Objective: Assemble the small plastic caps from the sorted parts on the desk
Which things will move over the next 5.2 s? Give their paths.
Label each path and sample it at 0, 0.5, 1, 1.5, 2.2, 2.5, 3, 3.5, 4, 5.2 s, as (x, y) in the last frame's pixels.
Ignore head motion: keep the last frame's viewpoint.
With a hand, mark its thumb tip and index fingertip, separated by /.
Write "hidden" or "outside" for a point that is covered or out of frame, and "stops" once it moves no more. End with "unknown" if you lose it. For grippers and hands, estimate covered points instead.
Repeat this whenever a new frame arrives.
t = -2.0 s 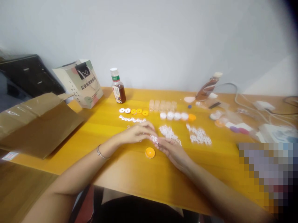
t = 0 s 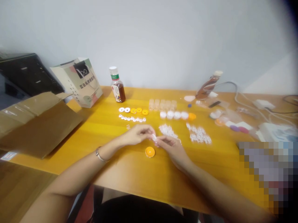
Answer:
small white plastic insert: hidden hidden (162, 126) (148, 130) (155, 135) (157, 134) (157, 134) hidden hidden hidden
small white plastic disc: (144, 120) (144, 120) (144, 120) (144, 120) (144, 120) (144, 120) (144, 120) hidden hidden (155, 135)
left hand: (154, 136)/(155, 136) (155, 129)/(159, 128) (161, 127)/(161, 127) (150, 129)/(145, 128) (154, 134)/(152, 134) (154, 134)/(154, 133) (155, 135)/(156, 135) (151, 128)/(153, 126) (148, 121)/(150, 124) (153, 135)/(161, 133)
right hand: (157, 139)/(156, 140) (157, 140)/(157, 139) (157, 141)/(157, 140) (159, 138)/(161, 139) (159, 137)/(161, 137) (159, 137)/(159, 136) (157, 139)/(155, 136) (159, 137)/(159, 136) (159, 137)/(160, 136) (158, 139)/(155, 136)

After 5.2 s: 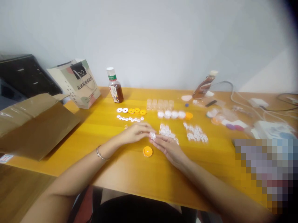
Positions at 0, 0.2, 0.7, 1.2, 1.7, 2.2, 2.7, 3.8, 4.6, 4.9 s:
orange cap base: (148, 151) (148, 151) (148, 151) (148, 151) (148, 151) (148, 151) (148, 151) (153, 142) (156, 136) (156, 138)
white plastic valve core: (153, 137) (153, 136) (152, 137) (152, 137) (152, 137) (148, 146) (148, 147) (154, 139) (155, 132) (155, 134)
clear plastic cap cover: (149, 105) (149, 105) (149, 105) (149, 105) (149, 105) (149, 105) (149, 105) (148, 105) (152, 125) (154, 131)
left hand: (151, 135)/(158, 133) (151, 135)/(157, 133) (151, 136)/(158, 134) (152, 136)/(157, 134) (152, 135)/(154, 131) (149, 148)/(148, 148) (147, 149)/(148, 150) (150, 106)/(147, 103) (149, 124)/(150, 116) (153, 133)/(156, 127)
right hand: (155, 138)/(152, 135) (154, 139)/(152, 135) (154, 140)/(151, 136) (154, 138)/(152, 136) (154, 138)/(152, 138) (148, 154)/(150, 150) (148, 153)/(150, 150) (150, 146)/(152, 140) (154, 140)/(153, 133) (153, 141)/(152, 135)

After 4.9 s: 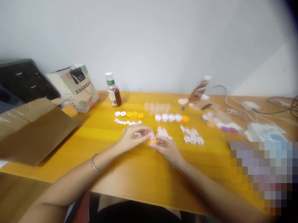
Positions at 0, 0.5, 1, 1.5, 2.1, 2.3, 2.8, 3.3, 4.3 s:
orange cap base: (153, 141) (151, 146) (150, 148) (148, 148) (149, 147) (149, 147) (150, 144) (154, 140) (153, 139)
white plastic valve core: (152, 137) (151, 140) (150, 142) (147, 143) (148, 143) (148, 142) (149, 139) (152, 137) (151, 135)
clear plastic cap cover: (151, 134) (150, 138) (149, 140) (146, 142) (146, 141) (146, 141) (148, 137) (150, 136) (150, 134)
left hand: (150, 136)/(153, 130) (148, 137)/(152, 133) (149, 139)/(153, 135) (147, 138)/(150, 138) (145, 141)/(150, 133) (146, 142)/(150, 135) (148, 135)/(149, 131) (154, 142)/(155, 145) (153, 141)/(153, 137)
right hand: (150, 144)/(149, 139) (151, 147)/(148, 146) (150, 147)/(149, 149) (148, 148)/(148, 151) (148, 150)/(146, 148) (148, 150)/(145, 148) (152, 143)/(149, 147) (155, 141)/(151, 148) (154, 140)/(148, 138)

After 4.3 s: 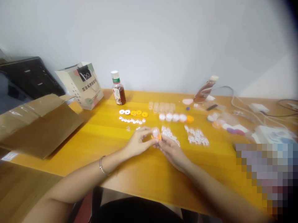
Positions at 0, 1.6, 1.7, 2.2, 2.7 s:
orange cap base: (158, 138) hidden (220, 129) stops
clear plastic cap cover: (156, 133) hidden (223, 126) stops
left hand: (158, 139)/(158, 135) (152, 149)/(147, 149) (151, 149)/(147, 149) (142, 137)/(140, 139) (121, 116)/(121, 117)
right hand: (159, 139)/(152, 137) (197, 119)/(200, 126) (169, 133)/(174, 140) (153, 150)/(158, 157) (153, 150)/(160, 156)

